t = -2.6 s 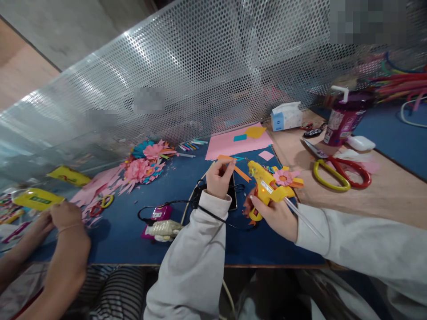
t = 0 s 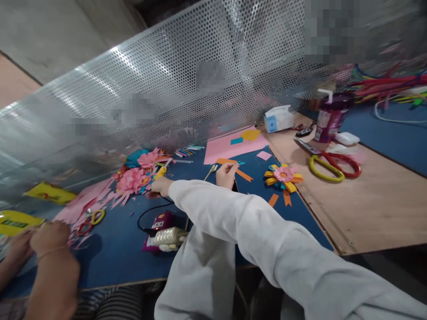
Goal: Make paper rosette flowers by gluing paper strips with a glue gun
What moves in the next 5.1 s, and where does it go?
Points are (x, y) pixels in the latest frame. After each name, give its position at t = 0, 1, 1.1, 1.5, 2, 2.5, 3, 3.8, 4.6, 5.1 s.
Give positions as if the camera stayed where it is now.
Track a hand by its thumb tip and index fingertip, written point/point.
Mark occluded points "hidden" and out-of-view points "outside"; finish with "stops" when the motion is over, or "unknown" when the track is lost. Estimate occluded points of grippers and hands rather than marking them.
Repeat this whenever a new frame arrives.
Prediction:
pink, yellow and teal paper rosette: (283, 176) (281, 177) (280, 177) (274, 177) (278, 182) (283, 186) (287, 186) (283, 185) stops
small teal paper strip: hidden (253, 167) (257, 170) (265, 171) (267, 173) (270, 181) (264, 177) (271, 182) hidden hidden

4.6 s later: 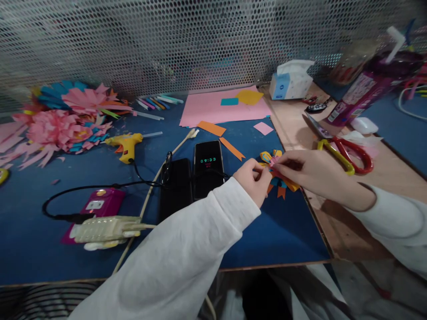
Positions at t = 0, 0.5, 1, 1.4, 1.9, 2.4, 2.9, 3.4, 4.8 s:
left hand: (268, 169)/(263, 178) (267, 169)/(262, 177) (267, 169)/(262, 177) (267, 168)/(262, 177) (263, 167)/(260, 175) (263, 160)/(257, 166) (265, 163)/(260, 168) stops

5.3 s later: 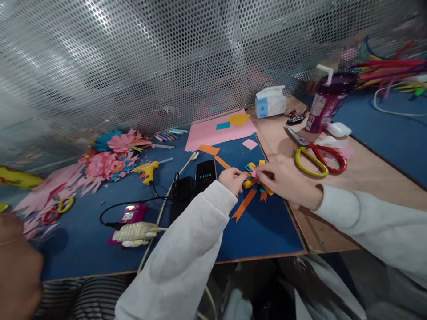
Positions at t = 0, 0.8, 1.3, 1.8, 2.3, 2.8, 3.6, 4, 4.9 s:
pink, yellow and teal paper rosette: (256, 176) (256, 174) (257, 174) (257, 174) (256, 174) (256, 173) (253, 163) (256, 164) (256, 170)
left hand: (248, 172)/(244, 180) (248, 176)/(245, 184) (250, 174)/(247, 180) (251, 174)/(249, 179) (250, 174)/(248, 179) (251, 184)/(243, 176) (235, 169)/(233, 160) (239, 170)/(237, 165) (243, 170)/(239, 170)
right hand: (259, 173)/(257, 181) (260, 180)/(257, 181) (261, 177)/(261, 182) (261, 178)/(260, 183) (261, 177)/(259, 181) (260, 181)/(260, 185) (270, 148)/(266, 137) (261, 166)/(258, 154) (258, 174)/(259, 164)

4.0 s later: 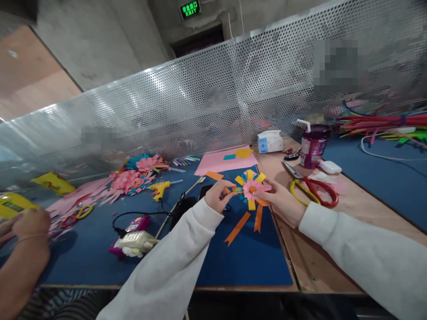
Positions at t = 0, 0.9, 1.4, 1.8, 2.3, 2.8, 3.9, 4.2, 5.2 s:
pink, yellow and teal paper rosette: (252, 189) (251, 194) (251, 194) (252, 189) (250, 193) (252, 194) (242, 194) (241, 194) (253, 196)
left hand: (236, 193)/(235, 189) (239, 192)/(236, 193) (238, 191)/(235, 193) (238, 193)/(231, 185) (243, 203)/(242, 194) (245, 204)/(244, 196) (239, 192)/(236, 188) (237, 192)/(234, 187) (238, 192)/(237, 192)
right hand: (254, 190)/(253, 181) (251, 197)/(255, 189) (251, 198)/(253, 187) (255, 193)/(255, 185) (253, 198)/(251, 190) (252, 199)/(251, 193) (249, 200)/(247, 200) (249, 200)/(248, 199) (256, 194)/(256, 196)

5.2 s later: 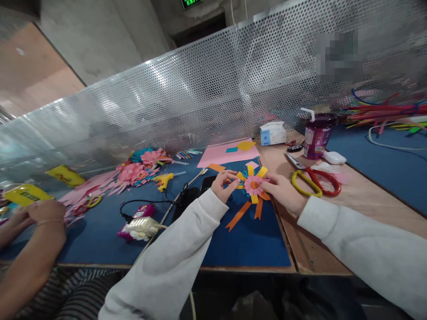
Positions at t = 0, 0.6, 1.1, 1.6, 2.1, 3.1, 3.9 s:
pink, yellow and teal paper rosette: (254, 185) (254, 185) (256, 185) (252, 179) (255, 181) (254, 183) (264, 177)
left hand: (239, 182)/(238, 182) (238, 179)/(232, 177) (251, 190)/(242, 179) (244, 179)/(237, 178) (239, 174)/(236, 178) (237, 180)/(234, 184) (245, 223)/(250, 198)

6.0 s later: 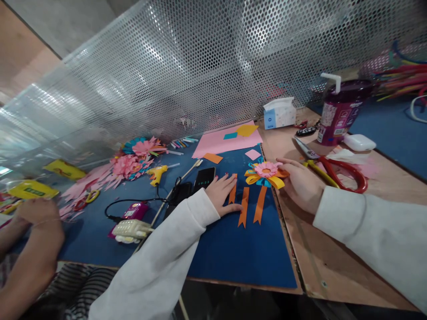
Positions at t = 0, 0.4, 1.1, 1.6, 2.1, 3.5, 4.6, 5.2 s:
pink, yellow and teal paper rosette: (266, 172) (262, 174) (261, 172) (262, 176) (255, 174) (259, 181) stops
orange notched paper strip: (233, 189) (233, 217) (244, 217) hidden hidden hidden (245, 194) (246, 195)
orange notched paper strip: (244, 207) (244, 207) (252, 212) (252, 214) (253, 212) (259, 218) (256, 210) (256, 210)
left hand: (244, 211)/(239, 180) (243, 214)/(247, 199) (262, 245)/(256, 193) (263, 262)/(258, 202) (268, 269)/(259, 204) (279, 277)/(267, 209) (264, 255)/(250, 207) (265, 257)/(251, 212)
right hand: (277, 165)/(280, 160) (273, 166)/(274, 159) (272, 166)/(273, 160) (272, 165)/(272, 157) (264, 163)/(262, 158) (266, 168)/(265, 167) (270, 217)/(262, 212) (268, 226)/(261, 213)

